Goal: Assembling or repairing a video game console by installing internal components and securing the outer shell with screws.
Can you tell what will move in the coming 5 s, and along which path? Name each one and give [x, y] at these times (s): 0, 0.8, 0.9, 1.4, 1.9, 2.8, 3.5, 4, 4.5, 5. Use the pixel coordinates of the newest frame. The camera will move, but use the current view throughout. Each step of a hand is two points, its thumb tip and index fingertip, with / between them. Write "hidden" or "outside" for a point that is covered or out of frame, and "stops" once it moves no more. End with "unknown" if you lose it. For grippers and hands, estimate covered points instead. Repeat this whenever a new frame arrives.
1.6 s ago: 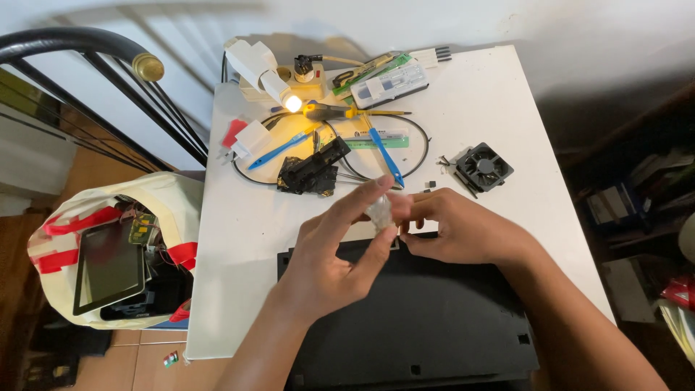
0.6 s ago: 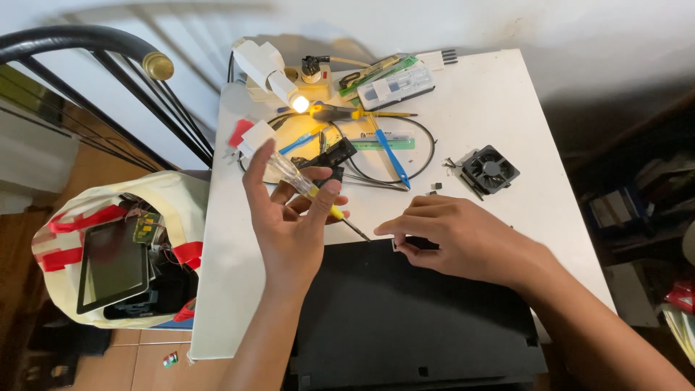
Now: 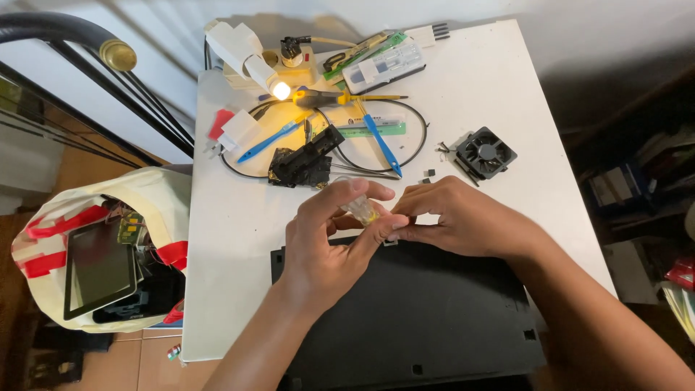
clear and yellow handled screwdriver: [367, 214] [382, 218] [381, 217] [380, 219] [377, 216] [380, 219] [368, 219] [272, 188] [303, 193] [358, 215]
left hand: [402, 219]/[359, 178] [390, 231]/[397, 199] [382, 228]/[385, 192] [394, 232]/[389, 203] [411, 224]/[398, 190] [387, 230]/[388, 190] [382, 223]/[367, 172] [280, 158]/[225, 138] [308, 197]/[244, 143] [367, 225]/[336, 174]
right hand: [393, 237]/[386, 237] [392, 240]/[387, 240] [394, 239]/[384, 236] [392, 241]/[389, 239] [395, 235]/[387, 239] [398, 238]/[392, 235] [400, 239]/[390, 238] [392, 238]/[394, 236] [420, 228]/[392, 206] [411, 243]/[384, 234]

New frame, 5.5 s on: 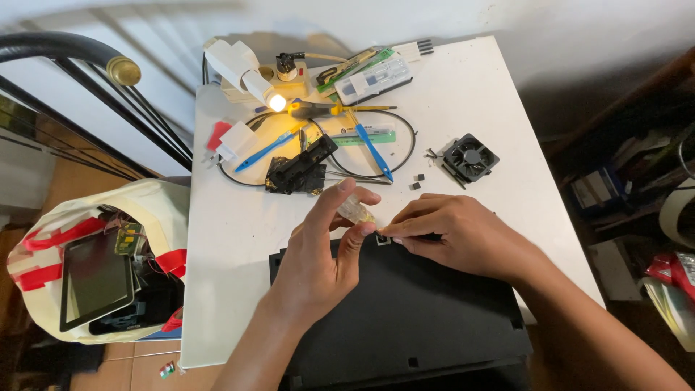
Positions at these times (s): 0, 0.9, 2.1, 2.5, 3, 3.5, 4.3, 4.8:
clear and yellow handled screwdriver: [359, 214] [370, 220] [351, 207] [298, 209] [307, 281] [356, 205] [368, 204] [378, 221]
left hand: [365, 224]/[350, 178] [382, 226]/[376, 182] [386, 219]/[321, 162] [328, 200]/[265, 149] [303, 263]/[301, 205] [363, 208]/[347, 175] [380, 215]/[361, 173] [384, 228]/[379, 199]
right hand: [402, 242]/[381, 235] [400, 248]/[387, 240] [397, 254]/[387, 244] [393, 255]/[380, 239] [380, 239]/[383, 239] [392, 236]/[379, 236] [385, 243]/[383, 237] [389, 236]/[385, 240]

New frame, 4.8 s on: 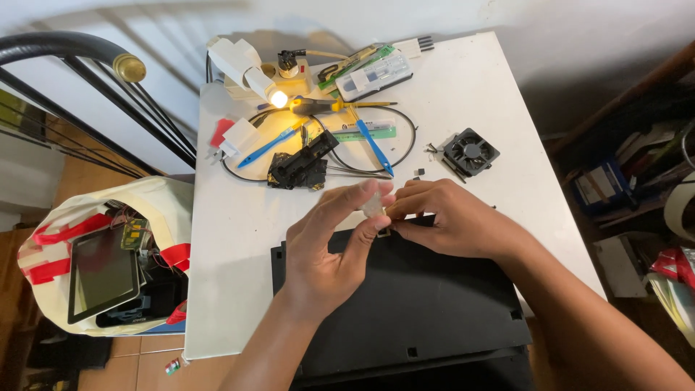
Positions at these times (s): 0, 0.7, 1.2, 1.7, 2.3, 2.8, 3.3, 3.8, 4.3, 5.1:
clear and yellow handled screwdriver: [374, 209] [362, 203] [365, 204] [345, 221] [367, 200] [374, 204] [386, 201] [387, 200] [339, 176] [357, 186]
left hand: [381, 216]/[375, 186] [377, 207]/[384, 176] [387, 212]/[345, 161] [388, 216]/[335, 174] [386, 216]/[368, 146] [408, 212]/[349, 157] [415, 215]/[392, 154] [401, 218]/[367, 153] [365, 193]/[300, 137] [377, 203]/[345, 156]
right hand: [387, 227]/[383, 231] [391, 233]/[385, 232] [393, 234]/[384, 230] [390, 238]/[382, 230] [394, 232]/[376, 221] [393, 235]/[376, 222] [392, 233]/[386, 233] [386, 230]/[383, 226] [388, 236]/[388, 228] [400, 245]/[397, 225]

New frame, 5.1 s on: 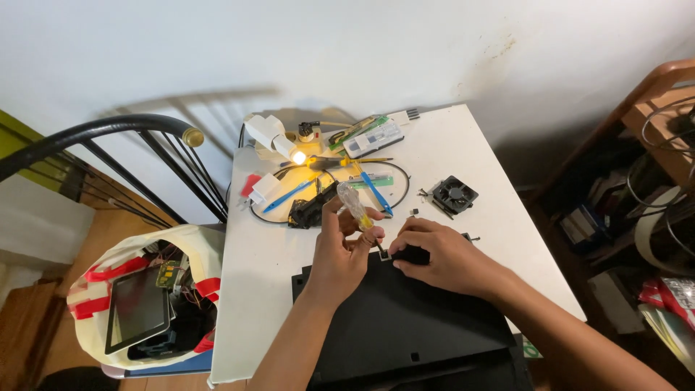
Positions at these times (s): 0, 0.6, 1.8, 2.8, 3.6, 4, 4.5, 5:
clear and yellow handled screwdriver: [361, 216] [362, 218] [382, 227] [383, 223] [383, 227] [382, 230] [375, 227] [379, 220]
left hand: [376, 228]/[351, 194] [379, 232]/[354, 195] [396, 243]/[383, 224] [391, 237]/[376, 196] [401, 229]/[405, 212] [406, 237]/[391, 211] [402, 241]/[379, 201] [380, 229]/[388, 202]
right hand: [397, 264]/[394, 249] [395, 263]/[393, 249] [396, 263]/[396, 252] [388, 251]/[382, 250] [390, 251]/[388, 256] [387, 245]/[382, 253] [388, 249]/[383, 253] [384, 253]/[378, 255]

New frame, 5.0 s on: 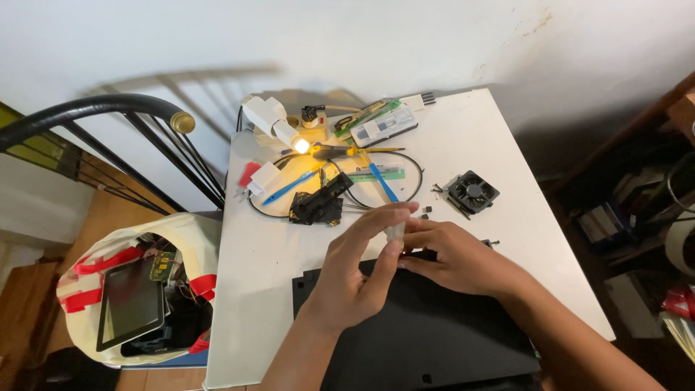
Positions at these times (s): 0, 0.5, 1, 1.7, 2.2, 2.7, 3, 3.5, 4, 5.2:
clear and yellow handled screwdriver: [395, 234] [390, 241] [374, 229] [369, 235] [372, 225] [376, 227] [376, 228] [374, 226] [372, 229] [378, 228]
left hand: [396, 244]/[407, 213] [412, 248]/[400, 215] [396, 222]/[372, 187] [395, 228]/[378, 196] [379, 225]/[368, 184] [402, 233]/[368, 190] [375, 227]/[372, 186] [373, 229]/[363, 185] [386, 232]/[360, 196] [389, 235]/[362, 199]
right hand: [396, 263]/[389, 263] [411, 258]/[387, 250] [405, 255]/[392, 256] [402, 257]/[397, 261] [405, 257]/[397, 262] [405, 259]/[395, 261] [404, 256]/[396, 261] [406, 250]/[395, 258] [407, 254]/[395, 259] [409, 255]/[398, 259]

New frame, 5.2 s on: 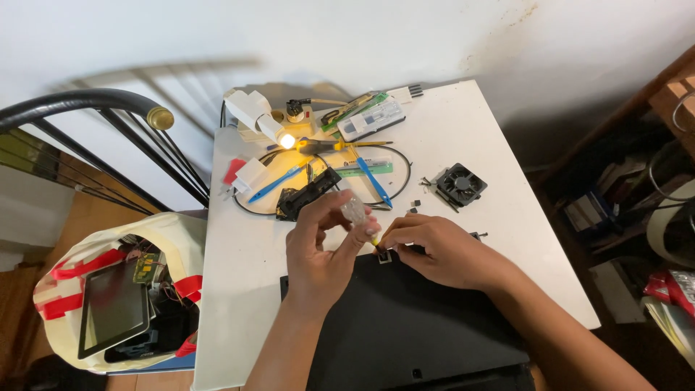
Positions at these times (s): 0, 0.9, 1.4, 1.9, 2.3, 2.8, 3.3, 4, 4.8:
clear and yellow handled screwdriver: [363, 224] [319, 235] [304, 267] [310, 266] [297, 266] [287, 253] [333, 205] [406, 316] [367, 343]
black video game console: [403, 324] [403, 324] [403, 324] [402, 319] [397, 305] stops
left hand: [374, 231]/[346, 194] [346, 245]/[323, 221] [329, 270]/[306, 246] [333, 269]/[313, 245] [319, 266]/[300, 244] [307, 250]/[288, 228] [353, 213]/[331, 188] [427, 336]/[413, 294] [403, 350]/[369, 323]
right hand: [396, 250]/[385, 255] [409, 244]/[382, 264] [406, 247]/[379, 260] [411, 278]/[384, 255] [392, 240]/[381, 234] [386, 233]/[375, 231] [391, 221]/[398, 229] [396, 227]/[394, 229] [471, 339]/[475, 266]

